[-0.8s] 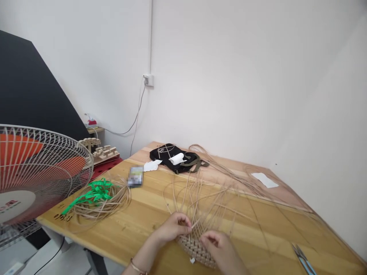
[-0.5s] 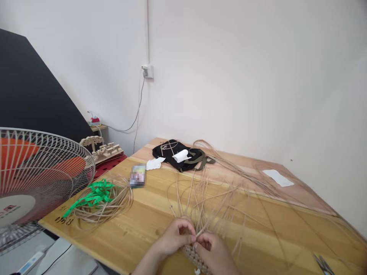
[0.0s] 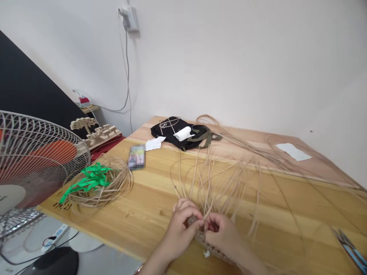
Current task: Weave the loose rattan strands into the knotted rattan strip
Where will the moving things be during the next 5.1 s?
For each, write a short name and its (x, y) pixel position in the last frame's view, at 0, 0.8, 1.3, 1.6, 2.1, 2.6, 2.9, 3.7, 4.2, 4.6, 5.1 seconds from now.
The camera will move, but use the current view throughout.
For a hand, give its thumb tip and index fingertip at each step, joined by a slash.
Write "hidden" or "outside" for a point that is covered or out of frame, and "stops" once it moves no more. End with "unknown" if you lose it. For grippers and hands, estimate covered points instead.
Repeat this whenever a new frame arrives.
left hand: (203, 220)/(203, 224) (202, 223)/(204, 226) (205, 232)/(206, 232) (202, 229)/(205, 230) (201, 231)/(205, 226) (197, 226)/(206, 219) (200, 224)/(206, 226) (198, 223)/(204, 219) (198, 226)/(200, 229) (199, 226)/(201, 228) (201, 227)/(203, 231)
right hand: (204, 236)/(207, 233) (210, 214)/(207, 222) (205, 214)/(202, 216) (213, 225)/(207, 230) (217, 218)/(212, 223) (212, 214)/(204, 209) (208, 221)/(202, 202) (212, 217)/(206, 202) (211, 215)/(198, 209) (212, 231)/(198, 211) (209, 221)/(198, 207)

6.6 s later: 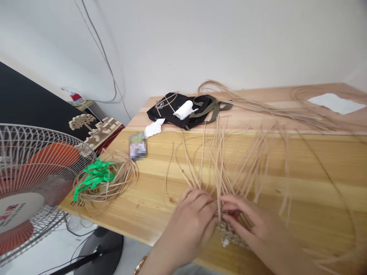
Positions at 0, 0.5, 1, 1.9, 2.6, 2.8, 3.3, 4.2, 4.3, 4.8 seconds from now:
left hand: (217, 216)/(222, 212) (210, 214)/(227, 209) (207, 208)/(219, 210) (216, 214)/(223, 216) (214, 214)/(222, 217) (215, 215)/(224, 219) (216, 213)/(220, 222) (220, 216)/(226, 215) (220, 215)/(225, 214) (218, 206)/(219, 208)
right hand: (229, 213)/(217, 206) (232, 215)/(221, 210) (233, 224)/(221, 213) (228, 213)/(216, 208) (225, 218)/(222, 211) (225, 220)/(219, 212) (227, 218)/(218, 222) (226, 215)/(220, 220) (225, 215)/(220, 221) (233, 211)/(235, 222)

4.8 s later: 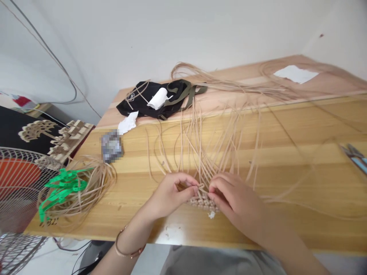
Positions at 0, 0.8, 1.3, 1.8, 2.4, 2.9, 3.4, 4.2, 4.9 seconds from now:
left hand: (198, 189)/(200, 190) (198, 189)/(200, 191) (198, 190)/(202, 192) (189, 191)/(201, 189) (167, 207)/(165, 220) (200, 219)/(207, 230) (189, 198)/(196, 192) (206, 203)/(201, 197) (209, 193)/(201, 198)
right hand: (212, 190)/(214, 199) (212, 196)/(205, 194) (204, 188)/(198, 191) (204, 186)/(200, 193) (203, 186)/(200, 193) (203, 186)/(201, 195) (203, 187)/(200, 195) (205, 187)/(201, 196) (227, 201)/(223, 201)

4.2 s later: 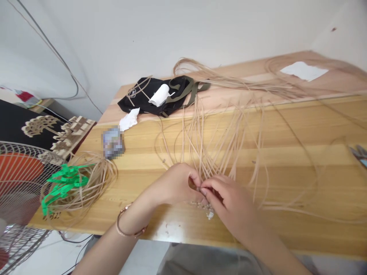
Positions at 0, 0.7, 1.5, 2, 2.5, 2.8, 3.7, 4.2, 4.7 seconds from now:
knotted rattan strip with loose strands: (207, 201) (211, 201) (207, 201) (207, 203) (205, 203) (205, 202) (206, 206) (211, 207) (212, 207)
left hand: (206, 202)/(202, 196) (210, 192)/(202, 197) (211, 196)/(203, 197) (209, 202)/(205, 199) (208, 204)/(208, 200) (207, 204)/(209, 200) (207, 199)/(200, 203) (210, 202)/(197, 204) (211, 204)/(206, 205)
right hand: (206, 186)/(202, 195) (229, 201)/(225, 202) (214, 213)/(204, 217) (212, 197)/(212, 192) (211, 197)/(209, 201) (209, 196)/(208, 196) (204, 191)/(201, 199) (199, 190)/(203, 196) (194, 142)/(178, 166)

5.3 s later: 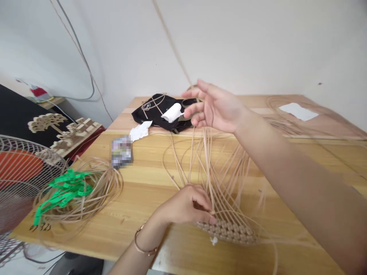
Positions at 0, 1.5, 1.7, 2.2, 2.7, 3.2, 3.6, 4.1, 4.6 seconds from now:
knotted rattan strip with loose strands: (224, 228) (210, 222) (209, 222) (211, 224) (214, 228) stops
left hand: (222, 226)/(211, 225) (209, 200)/(208, 211) (208, 200)/(207, 208) (206, 203)/(204, 212) (200, 202)/(199, 212) (204, 208)/(201, 216) (204, 209)/(201, 218) (203, 205)/(202, 214) (205, 208)/(205, 213)
right hand: (190, 84)/(180, 106) (213, 205)/(203, 202) (213, 205)/(203, 200) (206, 208)/(209, 217) (207, 214)/(205, 226) (206, 213)/(214, 222) (204, 218)/(212, 226) (207, 216)/(213, 233) (206, 218)/(211, 225)

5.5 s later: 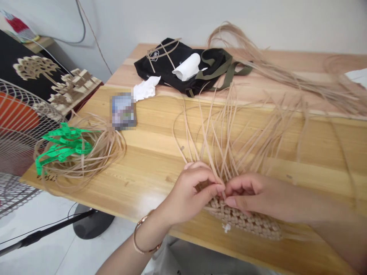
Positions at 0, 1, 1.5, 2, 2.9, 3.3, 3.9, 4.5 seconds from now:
left hand: (225, 186)/(224, 196) (231, 196)/(228, 198) (231, 197)/(227, 198) (232, 197)/(227, 199) (228, 192)/(224, 197) stops
right hand: (222, 203)/(228, 208) (231, 207)/(240, 218) (234, 203)/(237, 210) (235, 204)/(234, 210) (229, 206)/(232, 214) (227, 204)/(233, 215) (226, 203)/(239, 219) (229, 202)/(232, 212)

